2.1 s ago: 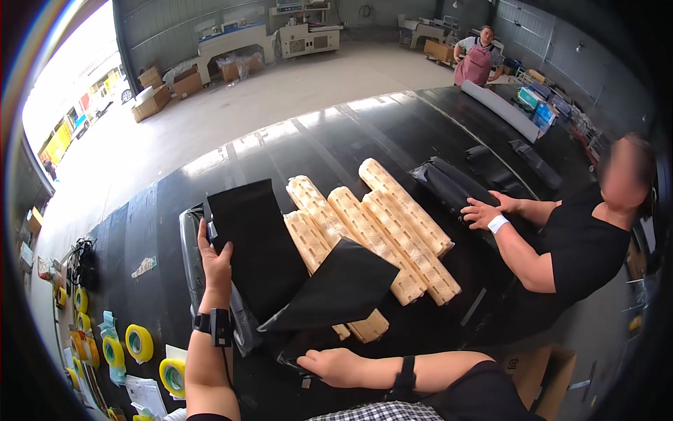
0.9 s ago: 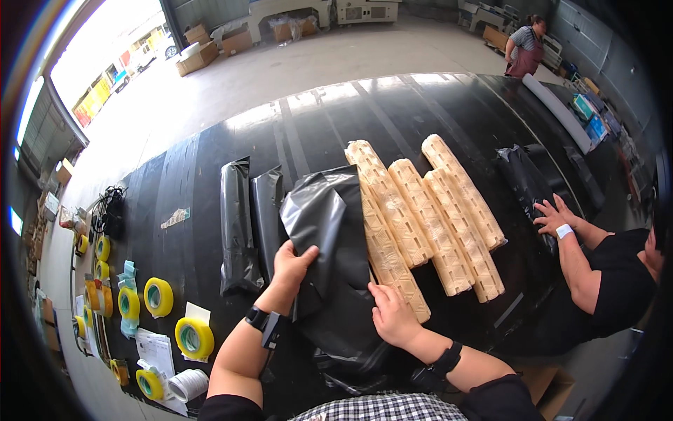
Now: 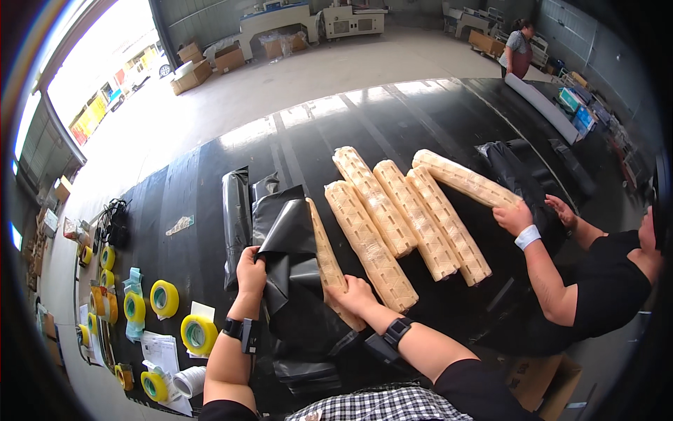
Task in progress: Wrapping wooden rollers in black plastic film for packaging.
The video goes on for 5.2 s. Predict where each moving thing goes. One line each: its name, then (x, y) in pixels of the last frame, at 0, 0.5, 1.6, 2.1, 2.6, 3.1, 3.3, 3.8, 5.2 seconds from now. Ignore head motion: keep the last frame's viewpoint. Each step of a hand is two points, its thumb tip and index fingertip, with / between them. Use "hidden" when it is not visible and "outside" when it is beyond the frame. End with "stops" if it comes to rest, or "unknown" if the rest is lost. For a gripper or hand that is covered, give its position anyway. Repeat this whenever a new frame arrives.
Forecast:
black plastic mailer bag: (291, 258) (334, 243) (340, 260) (346, 268) (346, 268) (346, 268) (346, 268) (341, 274) (353, 268)
tan patterned roller: (330, 268) (372, 266) (416, 350) (412, 357) (408, 353) (410, 352) (413, 351) (415, 355) (411, 361)
left hand: (262, 255)/(261, 248) (307, 245)/(309, 240) (365, 324)/(358, 312) (358, 308)/(358, 308) (342, 305)/(342, 305) (327, 297)/(330, 301) (328, 394)/(325, 405) (358, 326)/(357, 318) (363, 324)/(361, 313)
right hand: (327, 291)/(346, 274) (370, 291)/(382, 273) (433, 390)/(447, 363) (435, 394)/(447, 367) (436, 393)/(447, 362) (436, 392)/(445, 361) (436, 393)/(447, 361) (436, 393)/(448, 358) (422, 398)/(433, 361)

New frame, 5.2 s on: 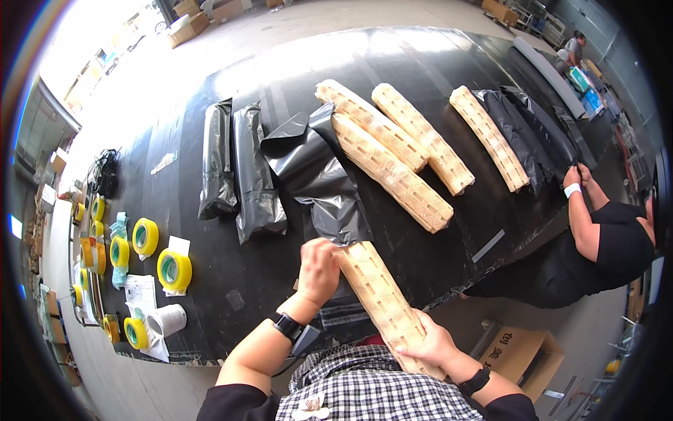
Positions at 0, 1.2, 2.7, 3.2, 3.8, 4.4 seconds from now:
black plastic mailer bag: (321, 184) (332, 249) (316, 239) (319, 235) (316, 219) (324, 252)
tan patterned roller: (386, 305) (339, 268) (321, 246) (325, 242) (317, 218) (326, 254)
left hand: (336, 257)/(334, 244) (348, 354)/(347, 348) (338, 345)/(337, 343) (337, 348)/(336, 343) (318, 313)/(323, 309) (333, 319)/(332, 321)
right hand: (396, 351)/(411, 310) (387, 338)/(388, 336) (358, 352)/(352, 346) (410, 357)/(408, 353) (374, 299)/(370, 296) (376, 322)/(379, 323)

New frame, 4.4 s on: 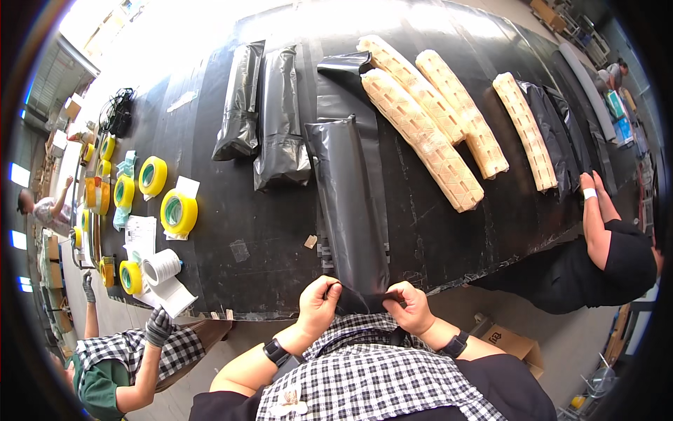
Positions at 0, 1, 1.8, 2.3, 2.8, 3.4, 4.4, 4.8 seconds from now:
black plastic mailer bag: (349, 210) (356, 210) (236, 223) (238, 245) stops
black plastic mailer bag: (345, 100) (345, 100) (345, 100) (345, 100) (348, 119) (349, 124) (341, 130) (369, 204)
tan patterned roller: (350, 214) (357, 215) (237, 228) (239, 248) stops
tan patterned roller: (425, 138) (425, 138) (425, 138) (430, 171) (439, 251) (403, 277) (376, 253) (375, 232)
left hand: (341, 285)/(339, 287) (339, 262)/(330, 240) (279, 304)/(246, 267) (361, 246)/(362, 210) (362, 200)/(361, 193) (361, 206)/(363, 201) (343, 195)/(339, 197) (365, 308)/(363, 302)
right hand: (385, 295)/(389, 297) (388, 269)/(395, 271) (339, 274)/(329, 230) (450, 236)/(470, 209) (438, 310)/(461, 275) (410, 330)/(433, 277) (384, 187)/(389, 173) (409, 303)/(410, 301)

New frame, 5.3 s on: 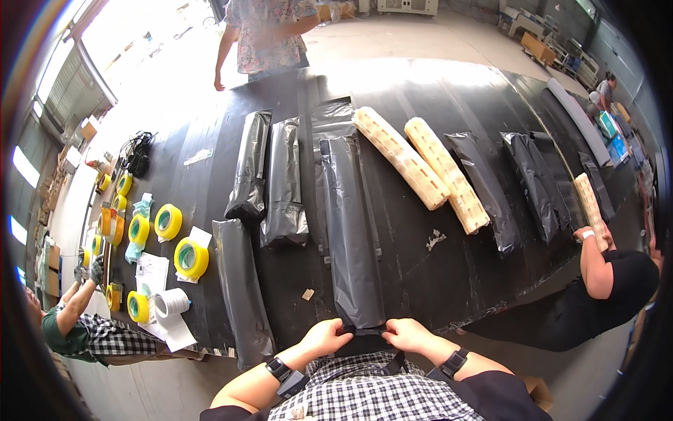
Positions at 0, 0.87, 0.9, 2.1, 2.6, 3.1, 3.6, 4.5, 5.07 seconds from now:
black plastic mailer bag: (352, 234) (350, 239) (351, 239) (351, 235) (354, 253) (354, 255) (350, 241) (346, 232) (346, 232)
tan patterned roller: (353, 240) (354, 244) (355, 244) (351, 234) (355, 257) (355, 258) (350, 245) (346, 232) (346, 232)
left hand: (350, 334)/(341, 333) (343, 343)/(343, 337) (342, 344)/(342, 338) (337, 304)/(344, 300) (342, 329)/(341, 327) (341, 315)/(335, 314) (348, 318)/(333, 289) (369, 307)/(374, 275) (388, 277)/(384, 239)
right hand: (384, 334)/(388, 333) (366, 358)/(366, 355) (383, 364)/(383, 361) (385, 307)/(382, 304) (381, 330)/(385, 328) (382, 309)/(391, 312) (351, 318)/(369, 287) (394, 297)/(395, 269) (490, 247)/(502, 230)

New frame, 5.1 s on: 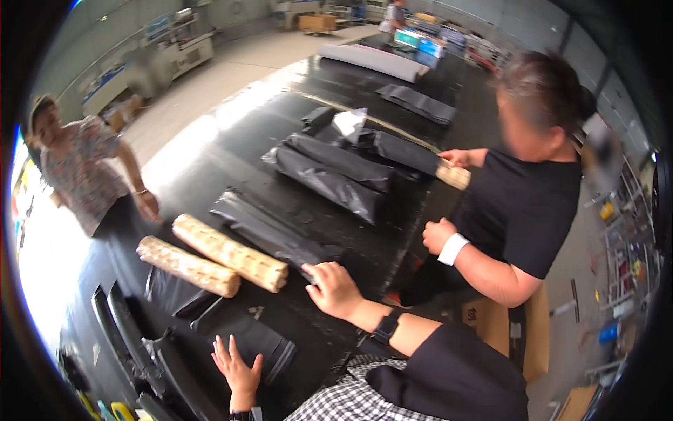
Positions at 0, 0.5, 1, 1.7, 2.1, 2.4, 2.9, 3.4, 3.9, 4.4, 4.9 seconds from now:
black plastic mailer bag: (221, 321) (221, 321) (221, 321) (221, 321) (221, 321) (221, 321) (221, 321) (221, 321) (221, 321) (215, 303) (211, 299)
tan patterned roller: (188, 266) (188, 266) (188, 266) (188, 266) (188, 266) (188, 266) (188, 266) (187, 259) (289, 314) (306, 329) (305, 332)
left hand: (261, 361)/(229, 339) (280, 370)/(255, 344) unknown
right hand: (310, 288)/(307, 267) (420, 292)/(455, 271) (460, 274)/(506, 268) (459, 285)/(499, 282) (449, 281)/(493, 269) (440, 266)/(487, 247) (278, 299)/(266, 268) (220, 282)/(209, 249) (346, 346)/(334, 304) (354, 356)/(343, 312) (349, 356)/(338, 313)

